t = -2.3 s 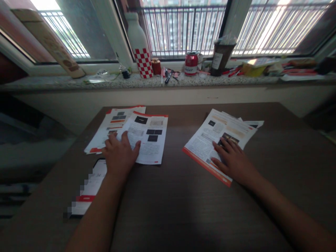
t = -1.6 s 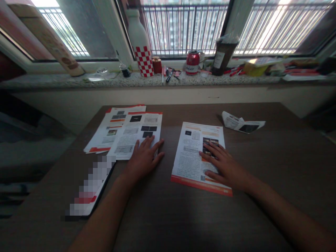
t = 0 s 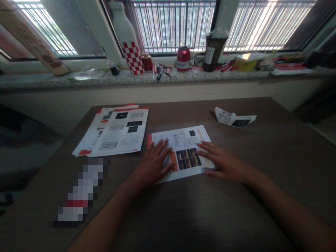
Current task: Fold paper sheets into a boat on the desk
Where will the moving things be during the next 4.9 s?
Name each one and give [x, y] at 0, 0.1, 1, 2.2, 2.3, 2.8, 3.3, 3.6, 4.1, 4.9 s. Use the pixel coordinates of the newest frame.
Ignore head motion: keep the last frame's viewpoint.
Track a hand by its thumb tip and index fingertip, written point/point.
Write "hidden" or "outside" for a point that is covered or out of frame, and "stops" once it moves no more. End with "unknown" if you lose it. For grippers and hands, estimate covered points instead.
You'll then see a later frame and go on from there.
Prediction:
printed paper sheet with red-orange back: [181, 152] [181, 152] [181, 152] [182, 144] [182, 144] [181, 144] [183, 150] [186, 152] [187, 156] [187, 164]
left hand: [173, 163]/[172, 151] [171, 161]/[172, 149] [172, 165]/[177, 153] [178, 178]/[182, 162] [178, 175]/[182, 161] [171, 176]/[177, 161] [169, 157]/[172, 159] [170, 156]/[173, 153] [171, 159]/[174, 145] [171, 160]/[173, 147]
right hand: [206, 173]/[196, 153] [206, 176]/[196, 155] [206, 172]/[197, 155] [204, 172]/[195, 156] [205, 178]/[194, 156] [207, 159]/[198, 157] [204, 152]/[201, 150] [204, 152]/[200, 149] [203, 155]/[200, 145] [204, 156]/[198, 145]

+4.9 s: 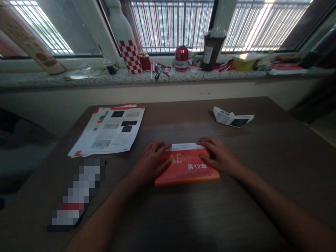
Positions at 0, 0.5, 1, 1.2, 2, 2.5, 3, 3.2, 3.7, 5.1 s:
left hand: [170, 160]/[171, 147] [170, 160]/[172, 150] [170, 161]/[172, 153] [170, 160]/[172, 151] [167, 156]/[169, 149] [167, 156]/[169, 151] [167, 156]/[168, 152] stops
right hand: [202, 156]/[196, 145] [202, 153]/[197, 146] [202, 152]/[200, 147] [201, 152]/[202, 147] [203, 150]/[204, 148] stops

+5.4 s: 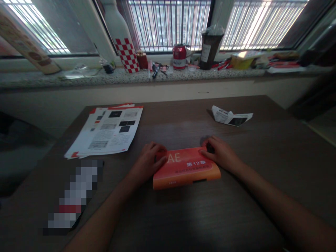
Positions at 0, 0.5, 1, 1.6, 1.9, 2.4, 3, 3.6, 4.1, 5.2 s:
left hand: [166, 157]/[166, 154] [166, 157]/[166, 154] [166, 157]/[165, 155] [166, 157]/[165, 155] [165, 157]/[165, 154] [165, 157]/[165, 154] [165, 157]/[165, 154] [166, 156]/[168, 155] [171, 164]/[175, 164] [180, 173]/[184, 159]

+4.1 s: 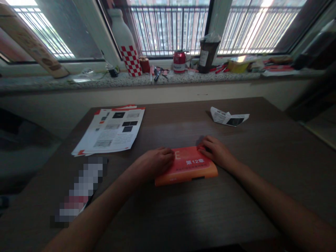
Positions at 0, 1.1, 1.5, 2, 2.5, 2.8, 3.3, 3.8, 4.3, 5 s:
left hand: [171, 162]/[175, 162] [180, 171]/[183, 158] [180, 171]/[183, 158] [179, 172]/[183, 158] [180, 172]/[183, 158] [180, 172]/[183, 158] [180, 172]/[183, 158] [180, 172]/[182, 157] [182, 177]/[183, 157] [182, 187]/[183, 157]
right hand: [199, 149]/[199, 149] [201, 147]/[199, 150] [193, 169]/[186, 152] [192, 176]/[186, 156] [193, 175]/[186, 155] [192, 176]/[186, 156] [191, 170]/[186, 156] [182, 173]/[184, 151] [182, 177]/[185, 149] [192, 172]/[197, 147]

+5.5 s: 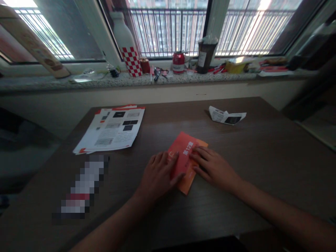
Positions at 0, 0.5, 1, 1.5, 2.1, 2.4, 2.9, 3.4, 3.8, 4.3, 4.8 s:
left hand: [184, 174]/[178, 155] [184, 180]/[193, 166] [185, 181]/[194, 168] [186, 182]/[195, 167] [183, 175]/[190, 161] stops
right hand: [194, 167]/[189, 155] [196, 165]/[188, 154] [199, 153]/[197, 154] [197, 136]/[197, 138] [192, 136]/[192, 137] [192, 136]/[192, 137] [194, 147]/[195, 148] [196, 161]/[199, 161] [200, 174]/[202, 173] [203, 180]/[204, 177] [197, 158]/[198, 159]

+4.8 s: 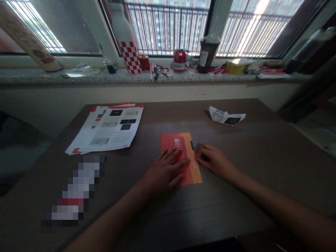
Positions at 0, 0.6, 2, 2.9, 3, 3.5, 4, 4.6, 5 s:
printed paper sheet with red-orange back: [180, 157] [179, 157] [178, 154] [177, 152] [177, 151] [180, 149] [181, 152] [180, 150] [183, 156]
left hand: [182, 176]/[190, 161] [182, 176]/[190, 161] [179, 184]/[185, 162] [179, 182]/[182, 168] [177, 186]/[182, 168] [169, 165]/[176, 162] [170, 158]/[170, 163] [170, 156]/[170, 139] [173, 163]/[177, 154]
right hand: [197, 159]/[198, 159] [191, 134]/[191, 135] [195, 165]/[189, 153] [200, 172]/[195, 171] [200, 169]/[195, 168] [200, 172]/[195, 158] [198, 156]/[199, 159] [197, 156]/[191, 145] [196, 156]/[193, 156]

